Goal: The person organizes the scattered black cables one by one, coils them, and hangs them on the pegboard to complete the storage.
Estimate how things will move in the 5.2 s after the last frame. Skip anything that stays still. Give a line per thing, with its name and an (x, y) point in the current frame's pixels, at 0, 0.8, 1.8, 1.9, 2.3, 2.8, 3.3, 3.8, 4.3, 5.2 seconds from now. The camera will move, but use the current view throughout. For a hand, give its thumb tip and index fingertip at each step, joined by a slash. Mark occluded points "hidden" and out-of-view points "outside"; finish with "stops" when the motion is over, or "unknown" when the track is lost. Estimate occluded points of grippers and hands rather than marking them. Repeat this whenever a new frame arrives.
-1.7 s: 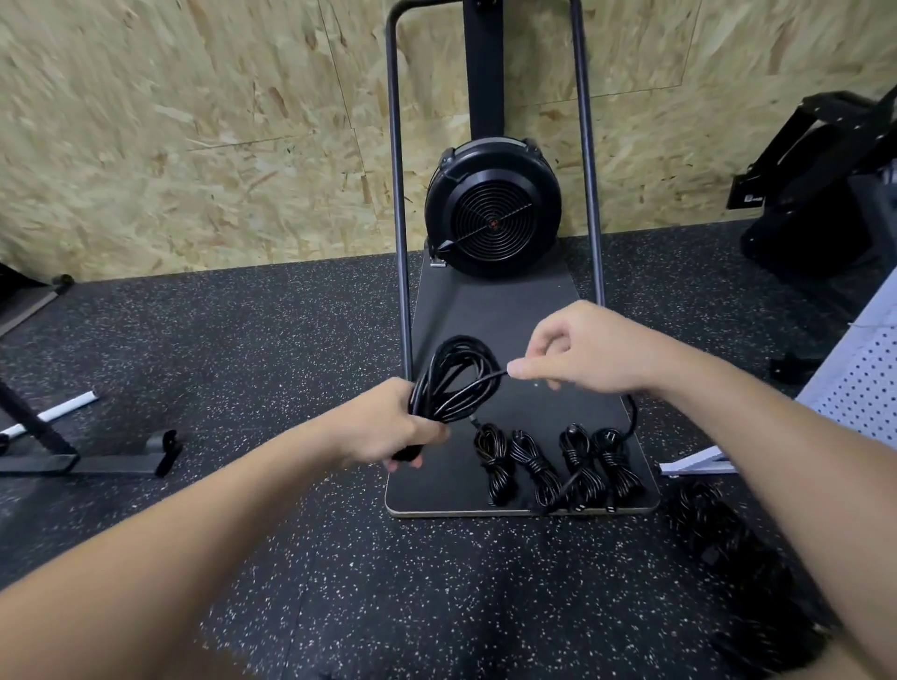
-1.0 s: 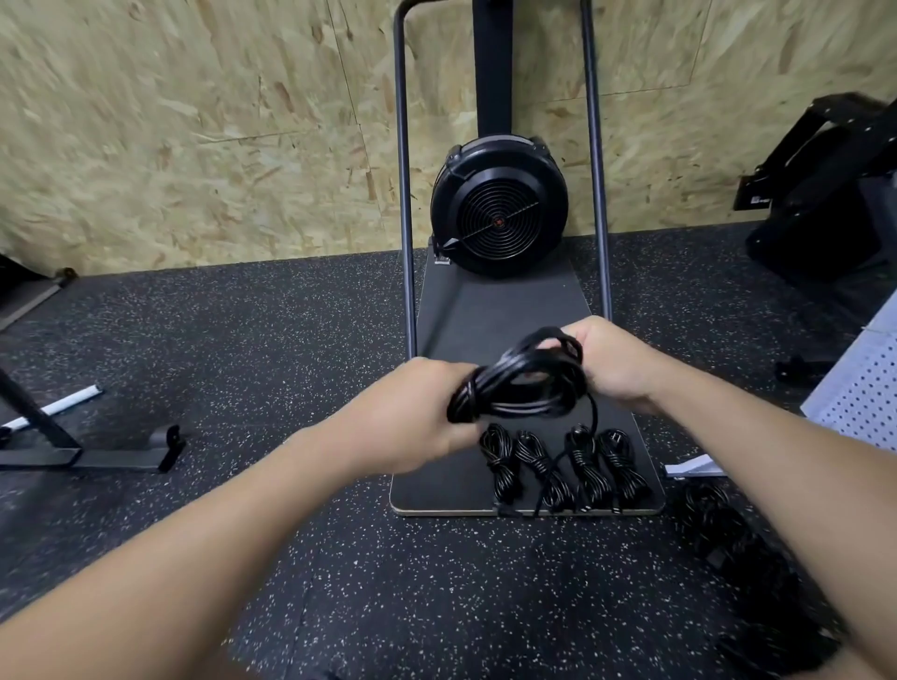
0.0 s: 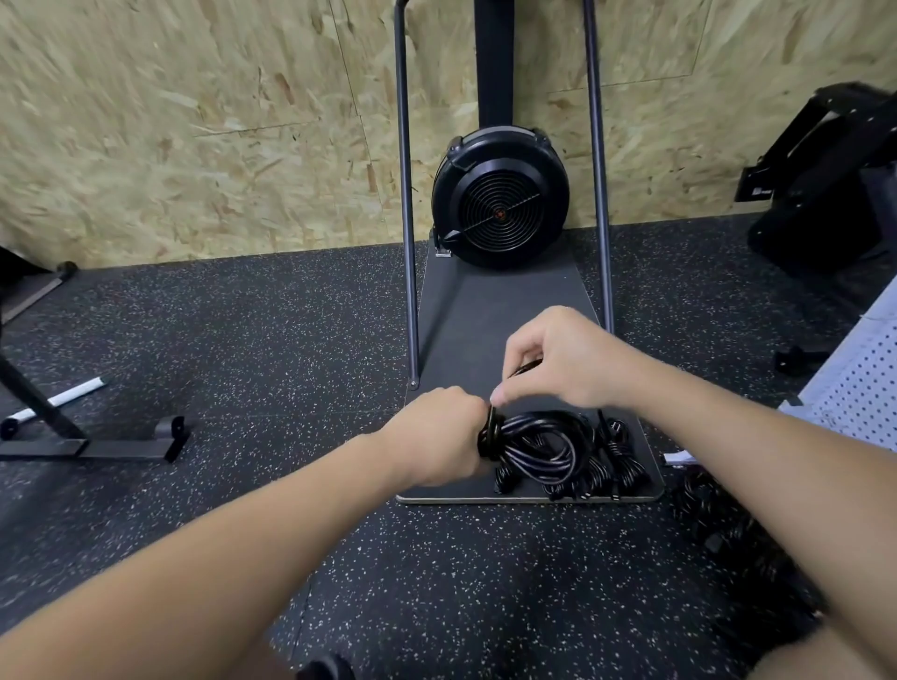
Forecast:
bundled black power cable: (521, 443) (454, 336) (518, 396) (503, 366) (461, 348) (527, 421) (541, 384) (539, 327) (484, 325) (483, 376)
left hand: (487, 447)/(469, 436) (440, 375)/(431, 371) (522, 441)/(512, 403) (513, 410)/(493, 366) (463, 384)/(441, 374) (542, 443)/(515, 397) (524, 401)/(536, 392) (535, 355)/(500, 289) (494, 339)/(487, 330) (486, 359)/(496, 335)
right hand: (492, 402)/(512, 394) (521, 386)/(534, 411) (536, 386)/(561, 400) (536, 376)/(559, 398) (498, 394)/(517, 421) (513, 385)/(518, 396) (545, 352)/(526, 351) (543, 329)/(539, 315) (525, 323)/(498, 325) (497, 322)/(524, 356)

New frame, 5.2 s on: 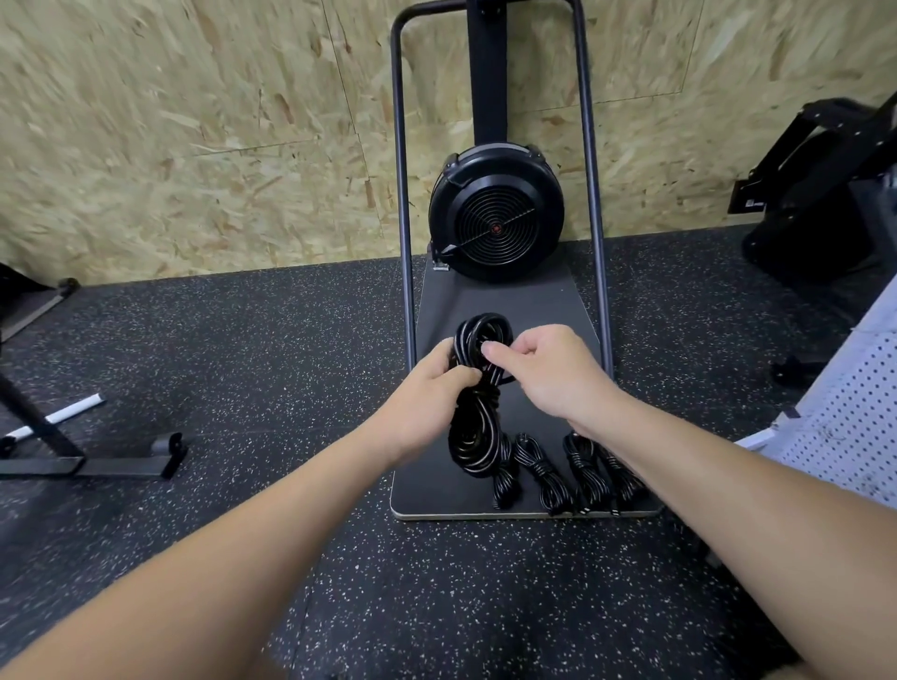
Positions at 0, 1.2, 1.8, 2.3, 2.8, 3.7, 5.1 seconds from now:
bundled black power cable: (476, 393) (509, 381) (528, 409) (528, 384) (531, 404) (593, 351) outside
left hand: (479, 376)/(489, 352) (489, 372)/(466, 363) (470, 381)/(461, 372) (551, 396)/(517, 345) (557, 423)/(558, 415) (604, 370)/(614, 358) outside
right hand: (489, 340)/(517, 372) (465, 381)/(504, 346) (509, 416)/(480, 357) (512, 337)/(506, 309) (525, 324)/(513, 327) (613, 357)/(596, 370) outside

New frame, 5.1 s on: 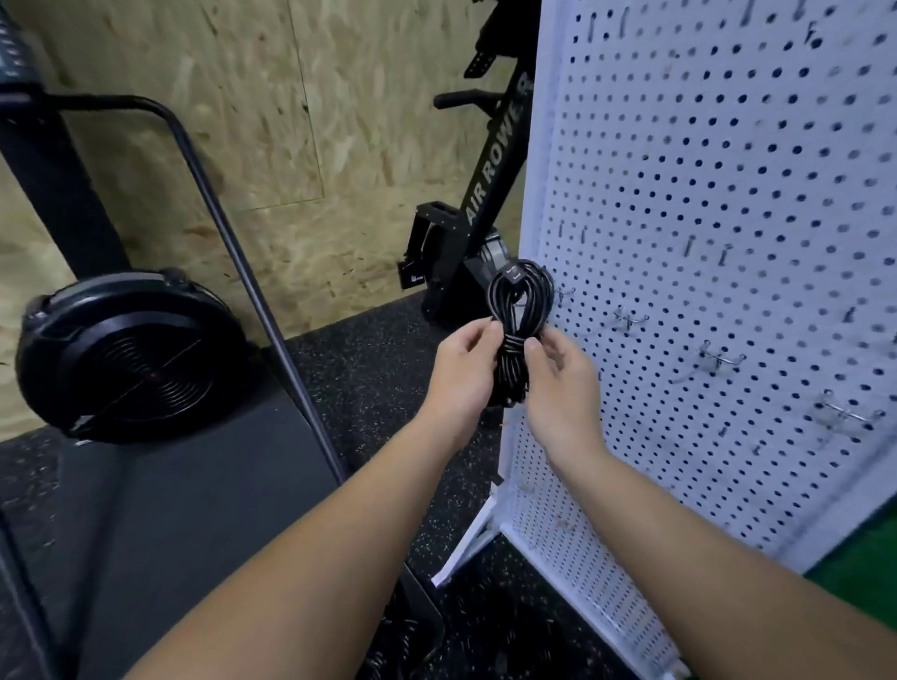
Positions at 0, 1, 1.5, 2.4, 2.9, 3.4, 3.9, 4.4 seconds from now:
bundled black power cable: (516, 329) (530, 315) stops
bundled black power cable: (361, 668) (361, 668) (345, 637) (411, 566) (542, 492) (584, 377) (594, 371) (613, 356)
left hand: (496, 328)/(518, 331) (339, 570)/(349, 564) (343, 646)/(326, 637) (407, 582)/(408, 553) (531, 488)/(540, 468) (557, 369)/(548, 350) (568, 364)/(566, 346) (557, 382)/(561, 365)
right hand: (535, 341)/(526, 324) (363, 558)/(365, 547) (366, 642)/(365, 616) (427, 586)/(430, 547) (554, 515)/(558, 470) (589, 404)/(599, 365) (591, 393)/(605, 365) (598, 433)/(610, 426)

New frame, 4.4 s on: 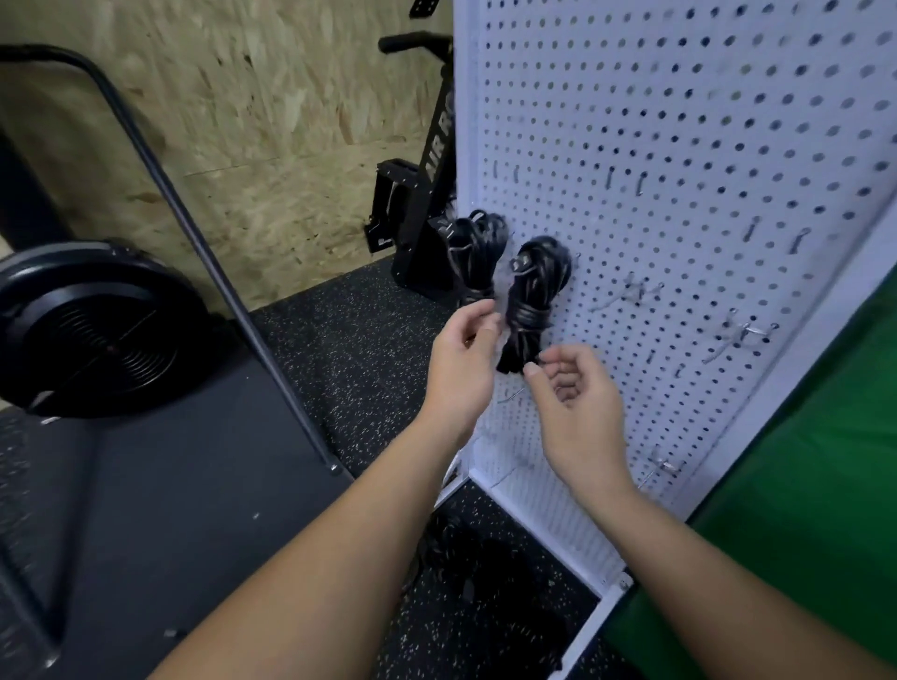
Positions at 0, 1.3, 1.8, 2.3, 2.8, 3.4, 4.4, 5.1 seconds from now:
bundled black power cable: hidden (367, 538) (454, 482) (538, 405) (582, 343) (601, 322) stops
bundled black power cable: (269, 627) (269, 627) (269, 627) (269, 627) hidden hidden (269, 626) (379, 524)
left hand: (494, 322)/(498, 306) (365, 536)/(365, 546) (442, 492)/(442, 484) (516, 411)/(536, 402) (567, 336)/(573, 323) (553, 368)/(565, 356) (277, 626)/(276, 636) (383, 541)/(370, 533)
right hand: (530, 367)/(541, 359) (382, 545)/(380, 519) (463, 499)/(462, 467) (560, 431)/(550, 390) (607, 362)/(597, 328) (619, 405)/(631, 405) (294, 626)/(309, 598) (404, 567)/(400, 514)

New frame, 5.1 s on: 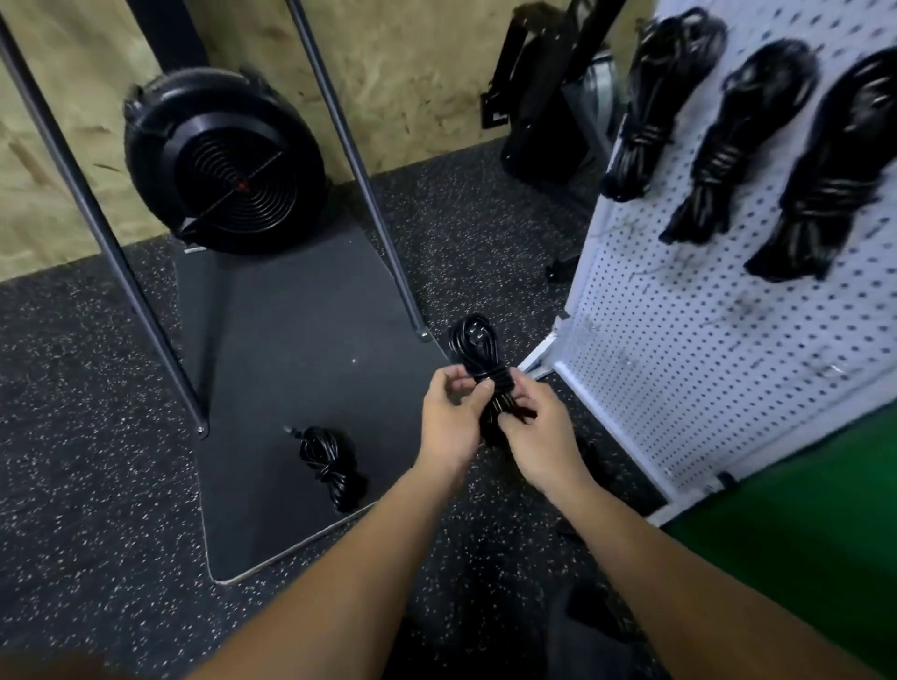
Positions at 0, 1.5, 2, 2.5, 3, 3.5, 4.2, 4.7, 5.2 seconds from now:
bundled black power cable: (485, 372) (862, 266) (893, 359) stops
bundled black power cable: (331, 464) (331, 464) (331, 464) (318, 448) (358, 440) (467, 367) (557, 267) (598, 255) (599, 257)
left hand: (490, 384)/(477, 375) outside (540, 374)/(555, 375) (329, 450)/(327, 454) (360, 444)/(365, 448) (458, 368)/(468, 366) (544, 264)/(557, 274) (580, 253)/(596, 263) (556, 307)/(564, 304)
right hand: (505, 412)/(508, 367) outside (582, 396)/(580, 383) (358, 455)/(364, 437) (377, 452)/(376, 438) (474, 377)/(473, 360) (568, 284)/(573, 268) (598, 277)/(603, 265) (598, 338)/(608, 322)

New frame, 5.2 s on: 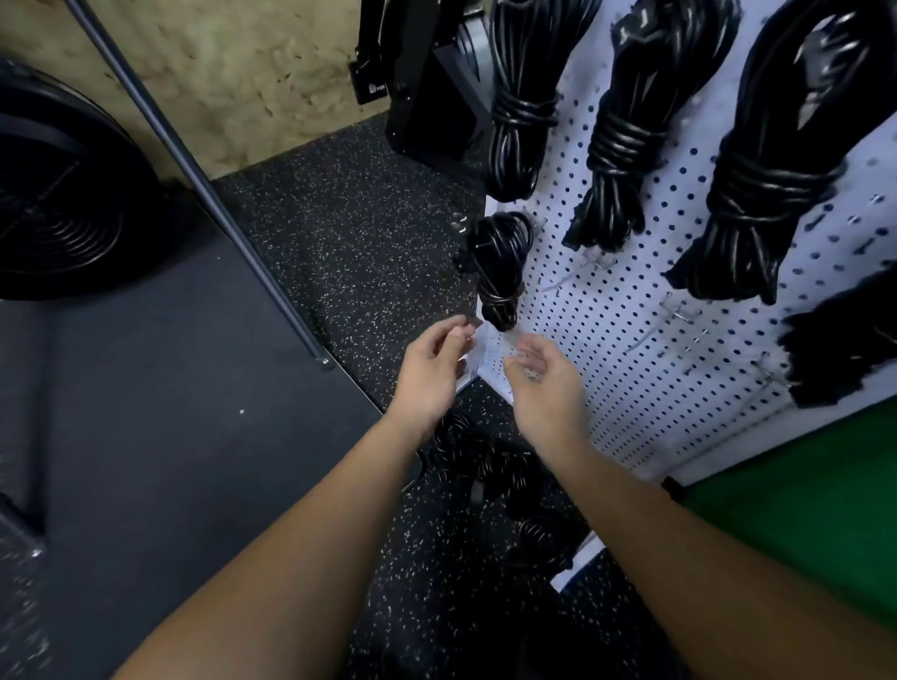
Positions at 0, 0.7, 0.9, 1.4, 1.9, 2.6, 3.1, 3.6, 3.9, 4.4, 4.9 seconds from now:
small coiled black cable: hidden (517, 469) (519, 472) (513, 454) (467, 371) (488, 357) stops
small coiled black cable: hidden hidden hidden hidden (486, 469) (486, 469) (486, 469) (490, 473) (489, 472) (496, 437) (519, 396)
left hand: (459, 330)/(468, 323) (523, 480)/(508, 467) (532, 489)/(515, 468) (501, 463)/(506, 447) (446, 370)/(456, 354) (470, 339)/(485, 331) (472, 434)/(466, 423) (480, 487)/(470, 463) (476, 482)/(470, 472) (476, 434)/(486, 416) (492, 400)/(506, 376)
right hand: (513, 359)/(521, 336) (547, 470)/(533, 438) (547, 491)/(525, 451) (518, 459)/(523, 424) (483, 394)/(471, 384) (481, 393)/(481, 372) (523, 461)/(525, 416) (500, 489)/(507, 453) (499, 486)/(500, 456) (512, 470)/(517, 445) (532, 421)/(544, 400)

